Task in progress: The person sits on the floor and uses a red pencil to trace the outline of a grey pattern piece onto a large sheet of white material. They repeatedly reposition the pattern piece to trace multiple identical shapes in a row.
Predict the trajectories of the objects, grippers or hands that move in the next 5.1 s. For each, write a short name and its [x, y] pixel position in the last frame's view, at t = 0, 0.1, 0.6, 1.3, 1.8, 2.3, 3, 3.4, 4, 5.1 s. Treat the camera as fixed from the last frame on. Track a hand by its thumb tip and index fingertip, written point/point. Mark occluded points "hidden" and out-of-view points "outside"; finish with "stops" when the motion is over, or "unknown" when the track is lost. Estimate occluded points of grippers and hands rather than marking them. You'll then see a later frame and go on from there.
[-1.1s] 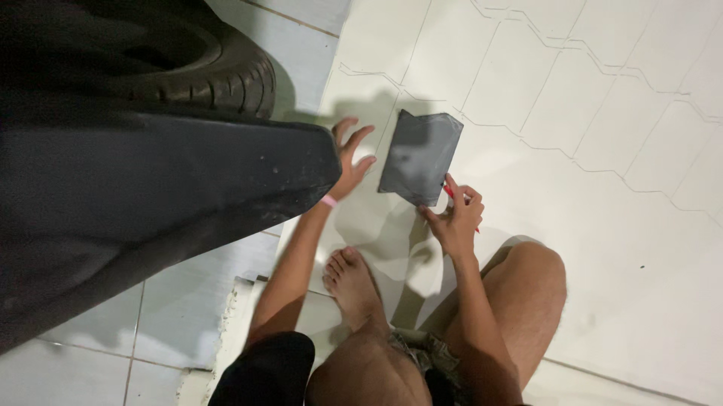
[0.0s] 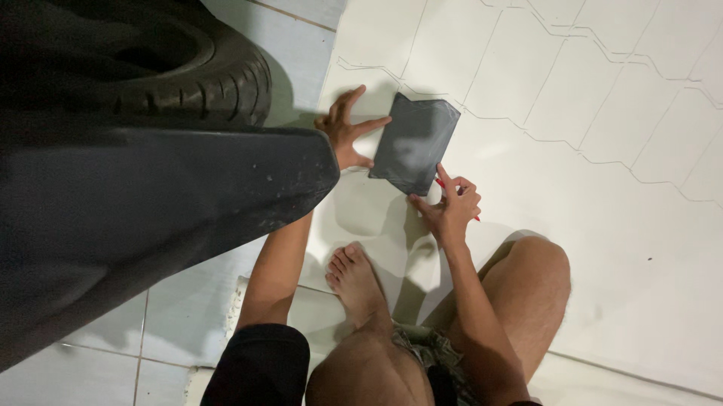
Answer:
grey pattern piece: [415, 144] [415, 145] [413, 145] [407, 141] [402, 144] [402, 144] [397, 142] [395, 142] [397, 145] [452, 167]
red pencil: [455, 197] [455, 197] [453, 199] [473, 166] [416, 101] [460, 115] [415, 216] [372, 190] [475, 210] [486, 217]
left hand: [368, 170]/[388, 121] [368, 170]/[389, 121] [366, 171]/[387, 121] [367, 144]/[392, 123] [382, 141]/[404, 129] [370, 147]/[404, 126] [359, 137]/[397, 124] [349, 147]/[395, 128] [361, 185]/[386, 139] [412, 194]/[431, 146]
right hand: [411, 201]/[438, 169] [411, 201]/[438, 169] [408, 202]/[435, 170] [453, 164]/[462, 153] [416, 98]/[410, 95] [460, 114]/[456, 112] [418, 217]/[409, 195] [378, 199]/[370, 180] [477, 208]/[469, 204] [446, 220]/[474, 187]

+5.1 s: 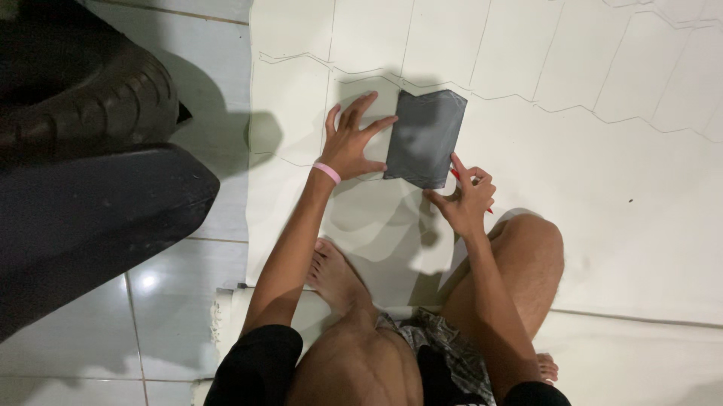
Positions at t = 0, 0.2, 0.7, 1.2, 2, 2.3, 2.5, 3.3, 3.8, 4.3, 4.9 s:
grey pattern piece: [425, 139] [426, 137] [422, 132] [415, 142] [403, 138] [403, 140] [405, 140] [402, 139] [386, 149] [487, 130] [531, 134]
red pencil: [469, 188] [470, 188] [467, 181] [431, 96] [451, 97] [467, 109] [454, 149] [410, 198] [566, 263] [602, 228] [565, 196]
left hand: [384, 173]/[395, 120] [385, 174]/[396, 119] [383, 175]/[392, 115] [375, 174]/[398, 122] [376, 142]/[404, 129] [373, 143]/[406, 131] [372, 149]/[406, 132] [360, 145]/[403, 131] [380, 153]/[372, 104] [457, 183]/[467, 167] [486, 156]/[503, 110]
right hand: [427, 196]/[453, 157] [427, 197]/[454, 157] [428, 189]/[455, 152] [441, 101]/[429, 94] [453, 102]/[448, 98] [470, 114]/[466, 117] [452, 155]/[448, 137] [411, 200]/[403, 185] [572, 263]/[563, 249] [590, 241]/[592, 230] [520, 195]/[547, 167]

